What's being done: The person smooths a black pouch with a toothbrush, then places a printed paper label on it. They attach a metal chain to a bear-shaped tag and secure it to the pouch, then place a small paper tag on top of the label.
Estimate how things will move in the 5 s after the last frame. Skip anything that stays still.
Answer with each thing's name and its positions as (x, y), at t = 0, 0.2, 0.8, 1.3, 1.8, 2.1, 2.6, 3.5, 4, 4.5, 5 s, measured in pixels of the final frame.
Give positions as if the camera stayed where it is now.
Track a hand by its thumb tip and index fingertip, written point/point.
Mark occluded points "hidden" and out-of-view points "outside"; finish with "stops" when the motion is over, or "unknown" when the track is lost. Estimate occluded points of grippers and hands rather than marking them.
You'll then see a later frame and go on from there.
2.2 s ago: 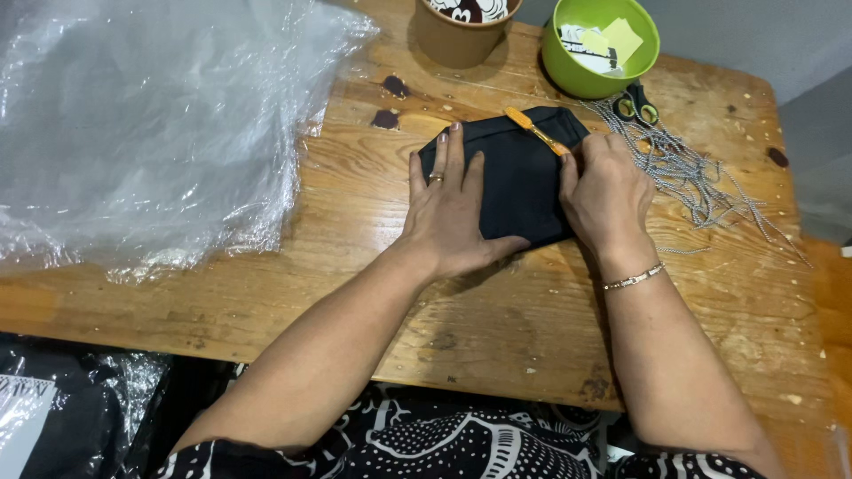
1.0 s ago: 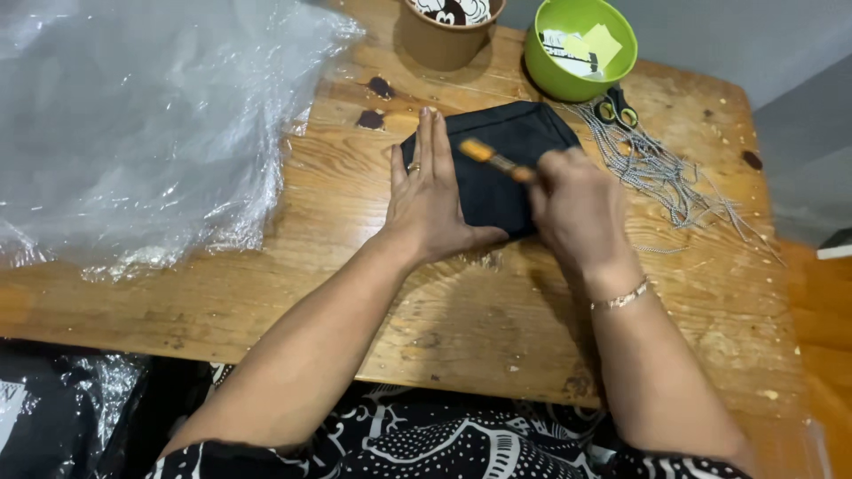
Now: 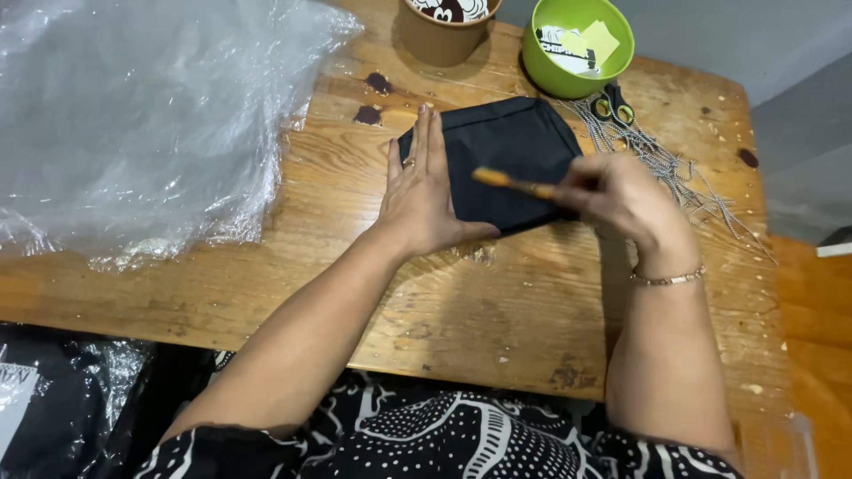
black pouch with white printed label: (493, 168) (496, 169) (485, 167) (470, 197) (448, 194) (452, 194) (442, 182) (453, 193) (451, 192) (449, 187) (445, 184)
orange toothbrush: (546, 192) (573, 211) (579, 191) (573, 175) (562, 181) (544, 172) (509, 152) (561, 170) (558, 162) (457, 155) (444, 157)
left hand: (500, 235)/(433, 112) (492, 241)/(440, 118) (462, 172)/(420, 125) (427, 253)/(420, 188) (506, 267)/(477, 248) (478, 250)/(483, 222) (478, 239)/(492, 202) (478, 253)/(497, 216) (478, 252)/(494, 212) stops
right hand: (555, 199)/(559, 206) (592, 216)/(590, 214) (599, 191)/(594, 200) (591, 175)/(599, 184) (574, 184)/(586, 195) (548, 174)/(563, 186) (517, 151)/(533, 152) (578, 163)/(576, 170) (580, 167)/(586, 168) (463, 155)/(480, 159) (448, 158)/(463, 158)

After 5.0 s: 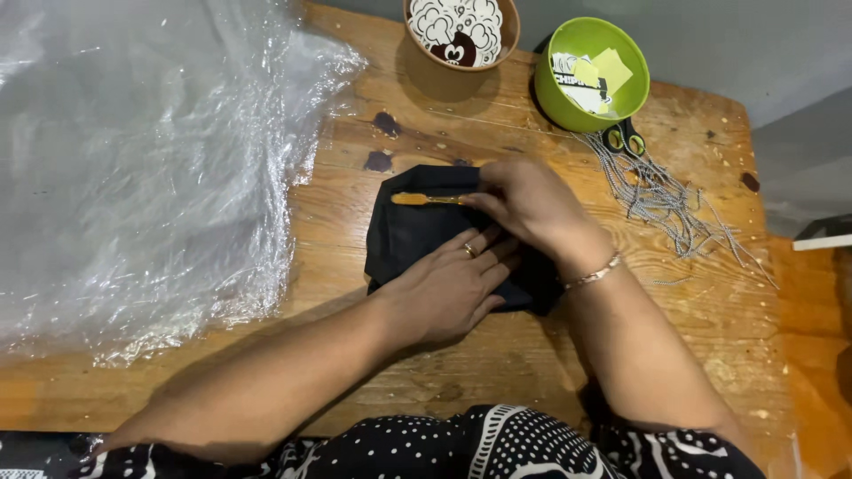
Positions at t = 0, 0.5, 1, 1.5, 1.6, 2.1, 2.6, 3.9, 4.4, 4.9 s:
black pouch with white printed label: (466, 236) (469, 235) (475, 236) (471, 222) (473, 219) (466, 211) (466, 224) (480, 239) stops
orange toothbrush: (459, 200) (533, 197) (599, 199) (595, 185) (596, 172) (532, 159) (518, 178) (583, 176) stops
left hand: (508, 303)/(514, 263) (500, 301)/(512, 259) (501, 242)/(473, 211) (443, 232)/(421, 191) (443, 225)/(416, 204) (428, 261)/(395, 189) (433, 275)/(409, 184) (458, 303)/(419, 156) stops
right hand: (463, 201)/(479, 199) (537, 198)/(551, 199) (612, 207)/(616, 211) (606, 196)/(622, 189) (611, 183)/(623, 179) (541, 169)/(544, 161) (525, 180)/(532, 183) (601, 182)/(607, 179) (610, 193)/(611, 185) (600, 190)/(608, 186)

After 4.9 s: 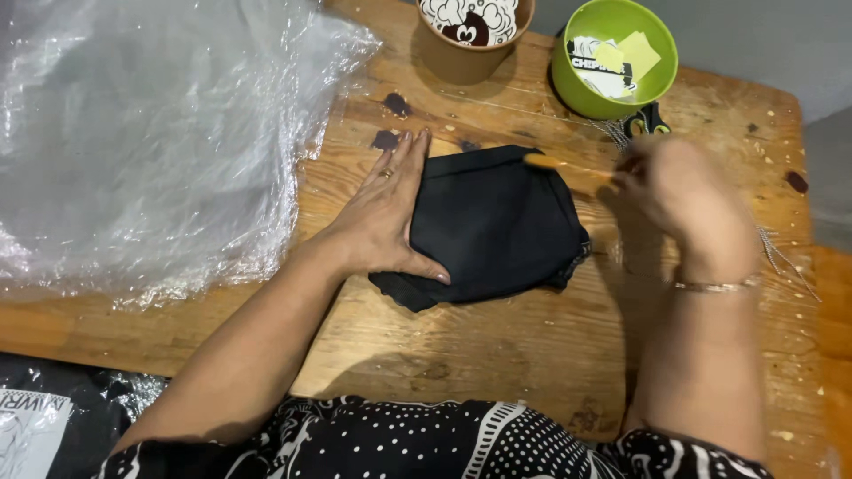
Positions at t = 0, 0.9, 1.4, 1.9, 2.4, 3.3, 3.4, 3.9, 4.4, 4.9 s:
black pouch with white printed label: (482, 224) (475, 224) (476, 229) (481, 226) (468, 217) (467, 228) (467, 228) (469, 210) (464, 213) (468, 220)
orange toothbrush: (596, 173) (553, 181) (561, 179) (618, 194) (607, 184) (580, 156) stops
left hand: (450, 288)/(425, 135) (443, 281)/(412, 129) (440, 283)/(422, 136) (424, 205)/(381, 180) (401, 174)/(385, 149) (346, 159)/(358, 113) (351, 148)/(358, 114) (437, 187)/(415, 127) (461, 230)/(447, 177) (463, 229)/(448, 178)
right hand: (612, 183)/(622, 179) (583, 188)/(577, 190) (581, 189)/(584, 199) (621, 198)/(643, 205) (525, 202)/(542, 171) (570, 219)/(561, 212) (573, 195)/(569, 196) (518, 223)/(544, 209) (470, 233)/(479, 176) (474, 241)/(489, 183)

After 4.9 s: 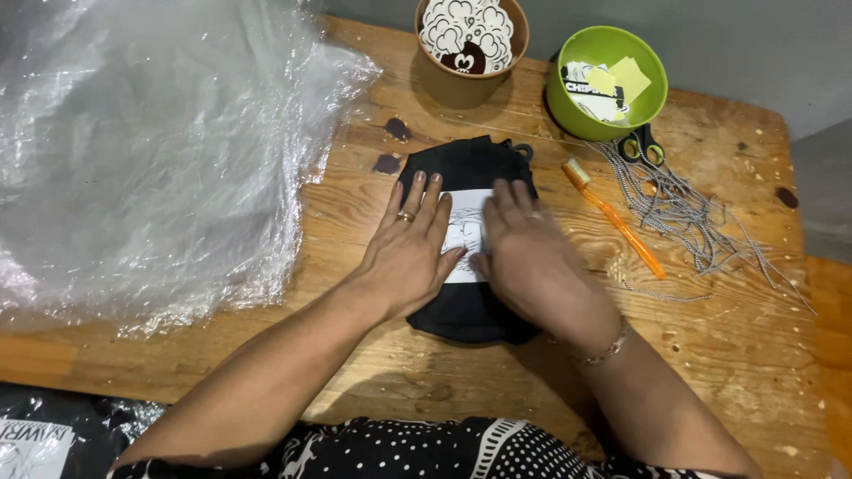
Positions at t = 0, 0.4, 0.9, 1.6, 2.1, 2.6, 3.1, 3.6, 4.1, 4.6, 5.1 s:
black pouch with white printed label: (469, 239) (471, 242) (476, 244) (472, 242) (501, 279) (485, 279) (479, 279) (475, 287) (470, 284) (465, 291) (463, 299)
left hand: (465, 248)/(448, 198) (463, 253)/(450, 198) (461, 238)/(457, 203) (477, 259)/(459, 208) (459, 245)/(455, 202) (452, 237)/(442, 210) (508, 205)/(493, 188) (502, 185)/(495, 176) (494, 171)/(465, 177) (501, 192)/(475, 197) (477, 198)/(463, 208)
right hand: (475, 260)/(489, 203) (479, 247)/(483, 199) (525, 231)/(542, 214) (505, 215)/(513, 197) (487, 218)/(470, 201) (546, 224)/(544, 200) (539, 207)/(534, 181) (528, 216)/(525, 179) (514, 211)/(515, 164) (506, 216)/(503, 165) (493, 214)/(488, 171)

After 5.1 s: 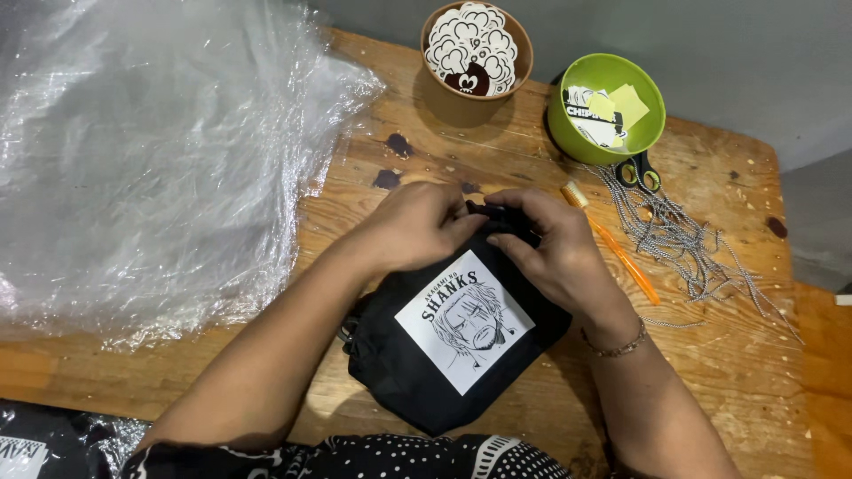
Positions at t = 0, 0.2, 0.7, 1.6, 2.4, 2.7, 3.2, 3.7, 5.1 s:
black pouch with white printed label: (461, 322) (458, 321) (453, 322) (453, 239) (455, 265) stops
skull-and-crossbones paper tag: (467, 79) (467, 79) (467, 79) (467, 79) (467, 79) (467, 79) (468, 81) (495, 63) (470, 232)
left hand: (478, 221)/(463, 229) (481, 228)/(466, 233) (477, 209)/(466, 221) (496, 254)/(485, 197) (500, 250)/(480, 189) (510, 238)/(491, 178) (482, 141)/(475, 120) (475, 56)/(480, 5) (470, 203)/(465, 198)
right hand: (494, 237)/(490, 195) (488, 236)/(486, 193) (481, 234)/(483, 195) (496, 211)/(496, 177) (506, 191)/(505, 186) (497, 96)/(508, 74) (469, 77)/(493, 52) (489, 46)/(502, 37) (525, 226)/(525, 216)

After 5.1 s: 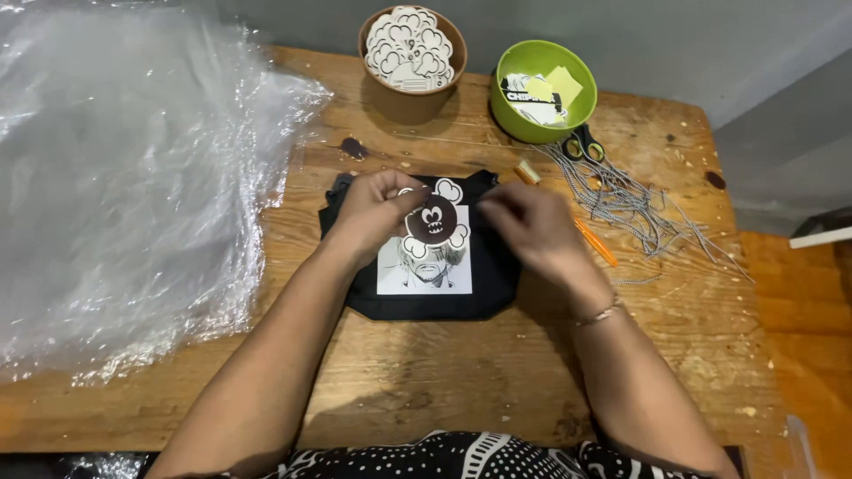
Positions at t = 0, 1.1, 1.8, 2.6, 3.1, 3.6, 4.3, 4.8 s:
skull-and-crossbones paper tag: (431, 220) (426, 215) (429, 230) (410, 217) (416, 219) (423, 227) (423, 223) (427, 214)
thin silver chain string: hidden (513, 218) (444, 214) (443, 212) (445, 206) (455, 214) (470, 205) (500, 192)
left hand: (426, 192)/(423, 189) (415, 189)/(411, 159) (433, 214)/(438, 217) (412, 182)/(410, 198) (418, 183)/(419, 199) (426, 202)/(431, 207) (428, 189)/(425, 209) (421, 207)/(428, 175)
right hand: (480, 205)/(480, 197) (537, 190)/(531, 178) (437, 220)/(445, 198) (452, 208)/(449, 204) (452, 212)/(447, 211) (449, 224)/(443, 209) (501, 199)/(501, 207) (510, 217)/(506, 192)

